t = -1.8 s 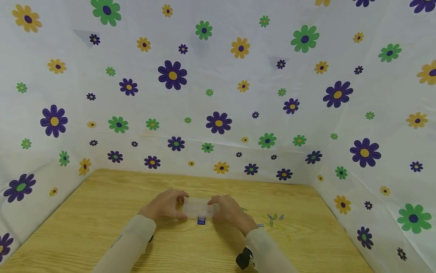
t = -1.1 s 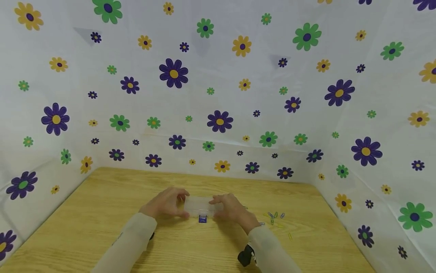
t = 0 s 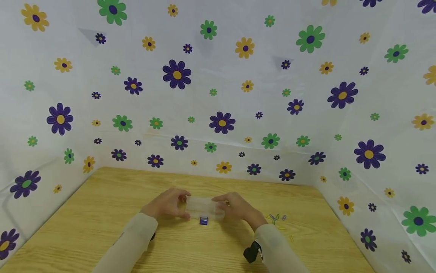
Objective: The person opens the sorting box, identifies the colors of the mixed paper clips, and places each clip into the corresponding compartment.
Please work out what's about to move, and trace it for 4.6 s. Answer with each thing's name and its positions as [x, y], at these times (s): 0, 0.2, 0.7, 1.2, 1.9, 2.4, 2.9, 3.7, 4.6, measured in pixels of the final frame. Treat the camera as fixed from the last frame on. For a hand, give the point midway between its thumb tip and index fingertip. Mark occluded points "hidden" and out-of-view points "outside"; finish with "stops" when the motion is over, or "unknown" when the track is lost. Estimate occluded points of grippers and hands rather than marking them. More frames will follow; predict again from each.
right hand: [216, 200] [218, 195] [220, 188] [221, 185] [220, 184] [220, 185] [218, 190] [215, 194] [220, 192]

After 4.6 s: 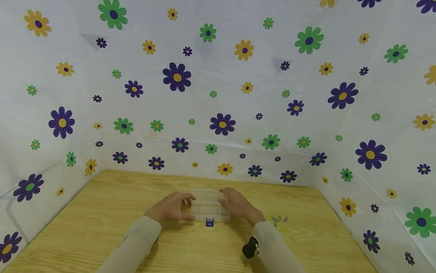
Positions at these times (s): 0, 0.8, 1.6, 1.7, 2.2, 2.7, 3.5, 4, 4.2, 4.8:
green paper clip: hidden hidden [246, 210] [246, 210] [247, 210] [246, 210] [245, 209] [241, 205] [236, 203] [225, 201]
right hand: [221, 193] [237, 195] [248, 207] [248, 207] [249, 207] [248, 208] [246, 207] [242, 204] [239, 202] [227, 201]

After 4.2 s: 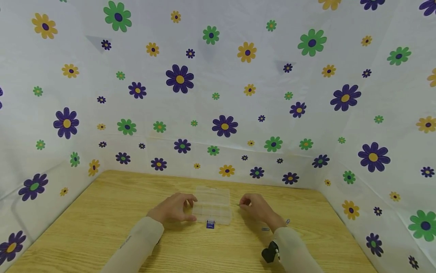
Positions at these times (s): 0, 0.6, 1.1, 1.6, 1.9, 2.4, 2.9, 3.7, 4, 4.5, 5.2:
green paper clip: [238, 205] [227, 203] [220, 204] [217, 206] [217, 207] [215, 213] stops
right hand: [241, 204] [229, 202] [223, 202] [219, 205] [220, 205] [230, 201] [248, 206] [274, 219] [275, 221] stops

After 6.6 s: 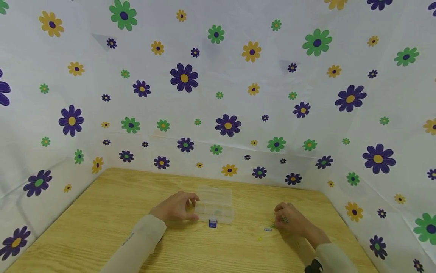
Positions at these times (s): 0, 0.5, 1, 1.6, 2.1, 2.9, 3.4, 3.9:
green paper clip: [273, 225] [263, 212] [250, 210] [235, 205] [225, 205] [218, 208] stops
right hand: [275, 222] [264, 211] [252, 208] [238, 203] [228, 203] [223, 206] [224, 205] [239, 205]

